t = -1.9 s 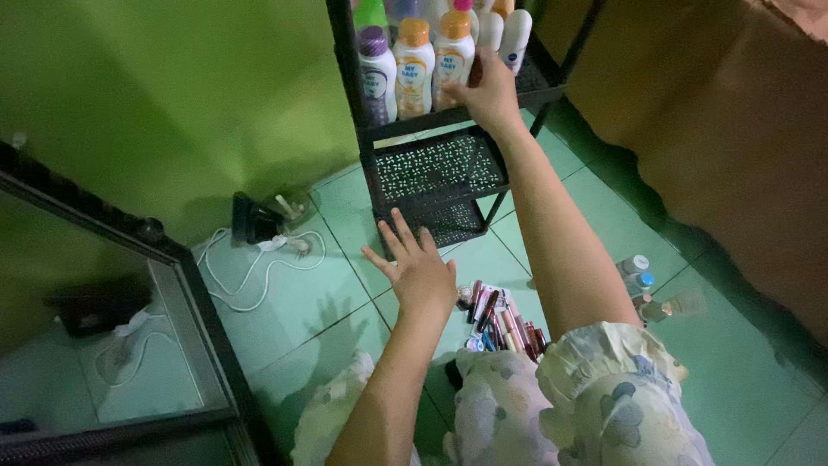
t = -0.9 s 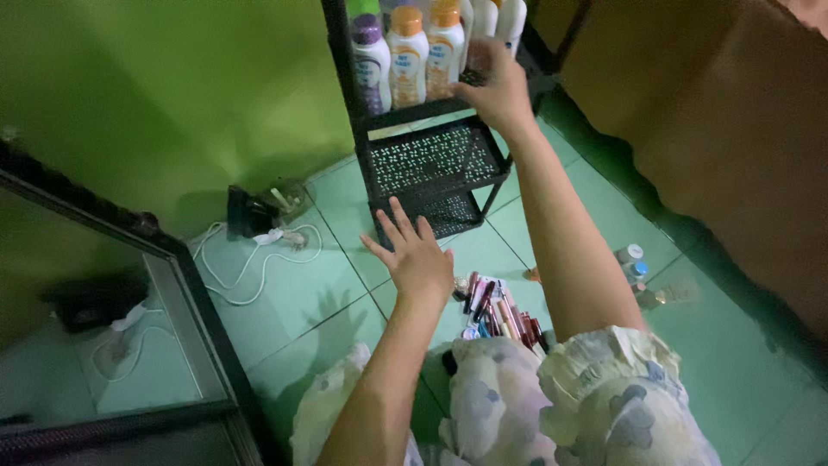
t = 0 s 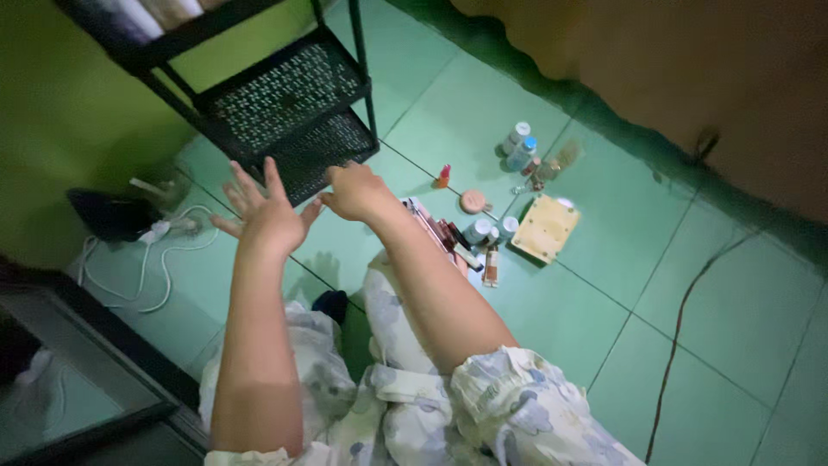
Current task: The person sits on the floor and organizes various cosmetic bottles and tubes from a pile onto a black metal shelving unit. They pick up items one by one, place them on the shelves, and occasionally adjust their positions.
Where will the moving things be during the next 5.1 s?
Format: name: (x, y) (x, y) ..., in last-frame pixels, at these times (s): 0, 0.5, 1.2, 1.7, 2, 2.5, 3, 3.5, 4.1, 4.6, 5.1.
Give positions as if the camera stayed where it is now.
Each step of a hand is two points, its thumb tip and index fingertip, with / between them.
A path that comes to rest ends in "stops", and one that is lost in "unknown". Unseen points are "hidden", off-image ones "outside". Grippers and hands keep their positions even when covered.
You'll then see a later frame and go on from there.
blue-capped baby powder bottle: (523, 153) (523, 153) (524, 150) (479, 144) (334, 150) (210, 140) (213, 134) (212, 133) (203, 114) (211, 114) (213, 113)
left hand: (320, 206)/(267, 160) (313, 206)/(259, 148) (312, 218)/(261, 171) (334, 211)/(285, 157) (355, 197)/(299, 138) (281, 164)/(241, 140) (282, 164)/(244, 148) (287, 154)/(242, 145) (282, 142)/(242, 136) stops
right hand: (322, 201)/(329, 183) (455, 166)/(461, 160) (524, 163)/(519, 152) (492, 143)/(484, 127) (370, 133)/(347, 109) (234, 157)/(232, 106) (242, 152)/(245, 108) outside outside outside outside

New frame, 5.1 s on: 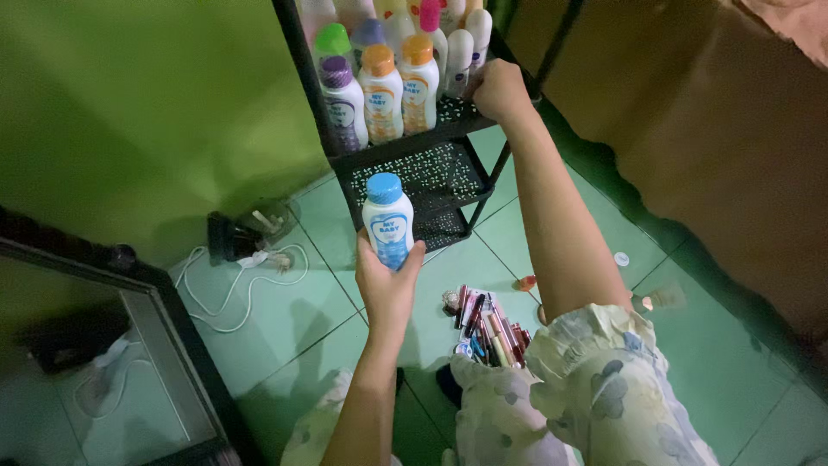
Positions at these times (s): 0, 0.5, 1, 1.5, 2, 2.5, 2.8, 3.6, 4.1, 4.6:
blue-capped baby powder bottle: (388, 221) (388, 220) (389, 214) (381, 210) (502, 59) (454, 77) (452, 75) (444, 83) stops
left hand: (421, 244)/(381, 225) (420, 242)/(385, 224) (425, 243)/(377, 218) (417, 245)/(340, 209) (426, 251)/(383, 211) (426, 251)/(388, 213) (426, 251)/(390, 213) (426, 249)/(389, 212) (400, 284)/(351, 237) (404, 308)/(373, 246)
right hand: (479, 93)/(470, 89) (463, 90)/(456, 80) (469, 103)/(462, 99) (387, 241)/(383, 215) (486, 76)/(510, 46) (446, 100)/(465, 65) (443, 102)/(463, 69) (454, 119)/(483, 76) (419, 315)/(440, 280) (413, 307)/(433, 274)

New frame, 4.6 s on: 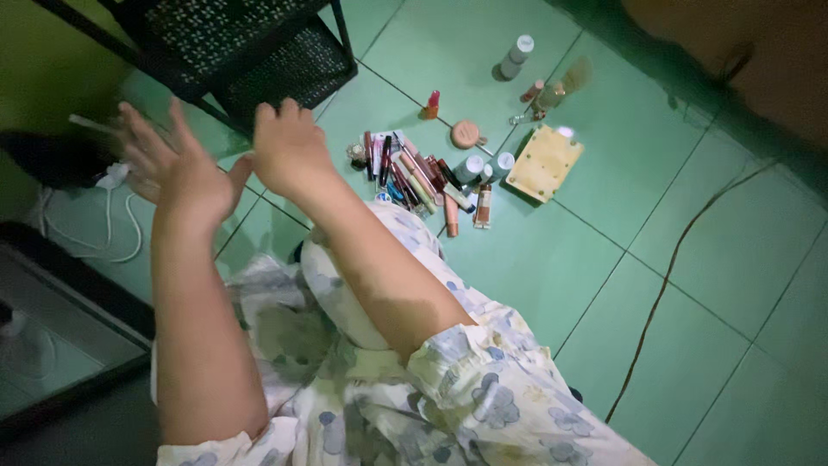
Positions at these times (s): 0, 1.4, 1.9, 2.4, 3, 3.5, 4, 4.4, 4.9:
white-capped roll-on with dark label: (483, 176) (476, 188) (447, 142) (236, 65) outside outside outside outside hidden
left hand: (250, 165)/(167, 97) (268, 154)/(203, 89) (316, 171)/(278, 103) (274, 102)/(263, 87) (289, 140)/(244, 101) (297, 138)/(258, 104) (298, 137)/(260, 101) (301, 144)/(259, 103) (300, 157)/(241, 104)
right hand: (259, 161)/(268, 113) (481, 179)/(481, 174) (468, 142)/(460, 121) (267, 92)/(265, 58) outside outside outside outside (333, 128)/(339, 81)

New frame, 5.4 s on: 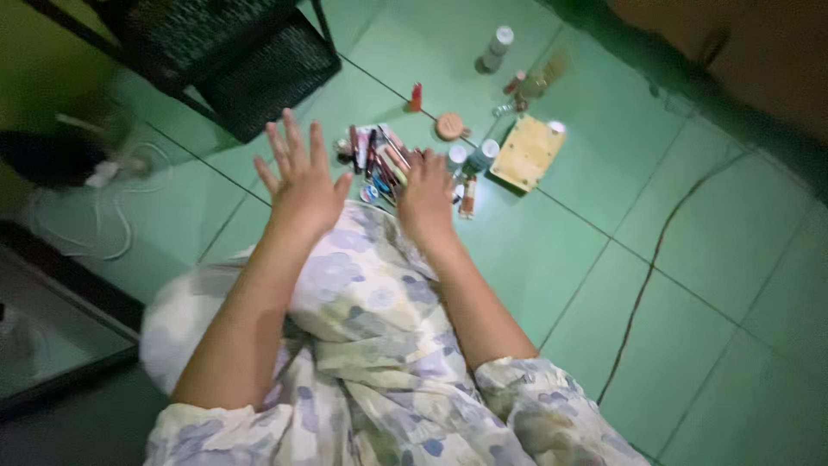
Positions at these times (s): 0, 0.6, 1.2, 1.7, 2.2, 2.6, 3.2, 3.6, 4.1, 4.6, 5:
white squeeze tube: (554, 66) (554, 66) (554, 66) (554, 66) (554, 66) (554, 66) (582, 52) (484, 63) (301, 112) outside outside
left hand: (351, 180)/(313, 124) (356, 195)/(321, 143) (363, 203)/(336, 153) (368, 200)/(343, 152) (369, 197)/(342, 152) (368, 209)/(345, 167) (374, 202)/(351, 164) (410, 171)/(375, 111) (364, 129)/(335, 93) (285, 122)/(196, 63) (279, 136)/(202, 79)
right hand: (409, 188)/(416, 158) (551, 198)/(568, 189) (443, 226)/(447, 214) (446, 214)/(455, 212) (471, 214)/(476, 215) (566, 87)/(571, 83) (603, 51)/(598, 53) (541, 46)/(528, 50) (338, 62)/(324, 28) outside outside

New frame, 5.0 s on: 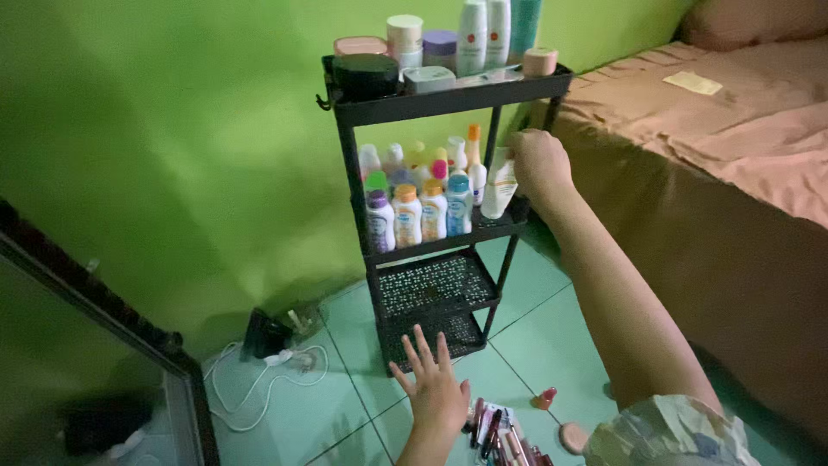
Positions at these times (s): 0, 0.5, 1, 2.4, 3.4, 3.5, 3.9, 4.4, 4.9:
white squeeze tube: (499, 184) (494, 187) (488, 187) (494, 216) stops
light blue deodorant bottle: (571, 460) (571, 460) (571, 460) (571, 460) (571, 460) (571, 460) outside (549, 354) (449, 333)
left hand: (466, 385)/(435, 334) (467, 386)/(436, 336) (468, 388)/(438, 339) (462, 380)/(432, 333) (454, 398)/(432, 338) (458, 396)/(435, 336) (466, 394)/(445, 333) (464, 362)/(429, 321) (413, 323)/(429, 321)
right hand: (519, 154)/(515, 152) (508, 164)/(503, 164) (500, 163)/(499, 159) (506, 308)/(529, 281) (526, 409)/(538, 388) (559, 415)/(560, 409) outside/(566, 446) (533, 362)/(549, 328) (460, 320)/(483, 281)

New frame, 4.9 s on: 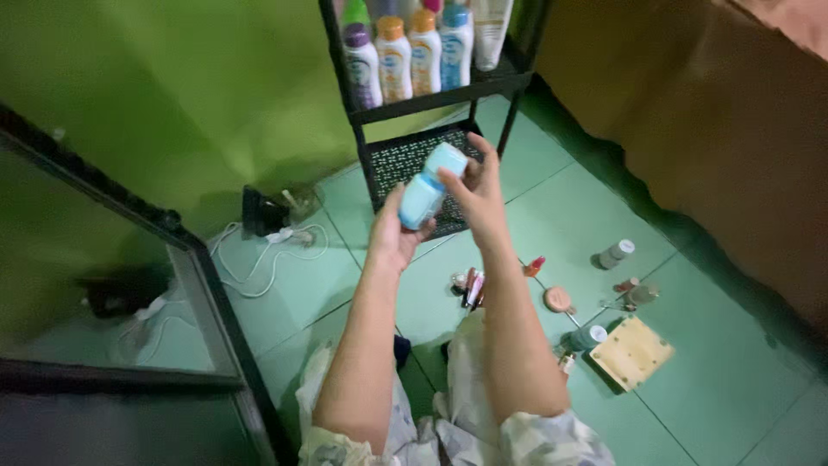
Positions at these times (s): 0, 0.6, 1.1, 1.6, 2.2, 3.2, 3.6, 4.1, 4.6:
light blue deodorant bottle: (431, 186) (440, 163) (441, 159) (431, 153) (440, 173) (359, 153) (360, 138) (362, 139) (366, 141)
left hand: (396, 181)/(413, 182) (425, 187)/(412, 168) (451, 198)/(422, 163) (421, 179)/(424, 168) (435, 190)/(426, 180) (346, 176)/(362, 171) (354, 171)/(369, 165) (360, 172)/(372, 166) (367, 172)/(380, 168)
right hand: (441, 170)/(469, 128) (442, 176)/(441, 161) (458, 168)/(450, 148) (443, 176)/(447, 145) (441, 178)/(448, 155) (418, 105)/(424, 74) (398, 18)/outside (393, 36)/(390, 6) (385, 37)/(383, 15)

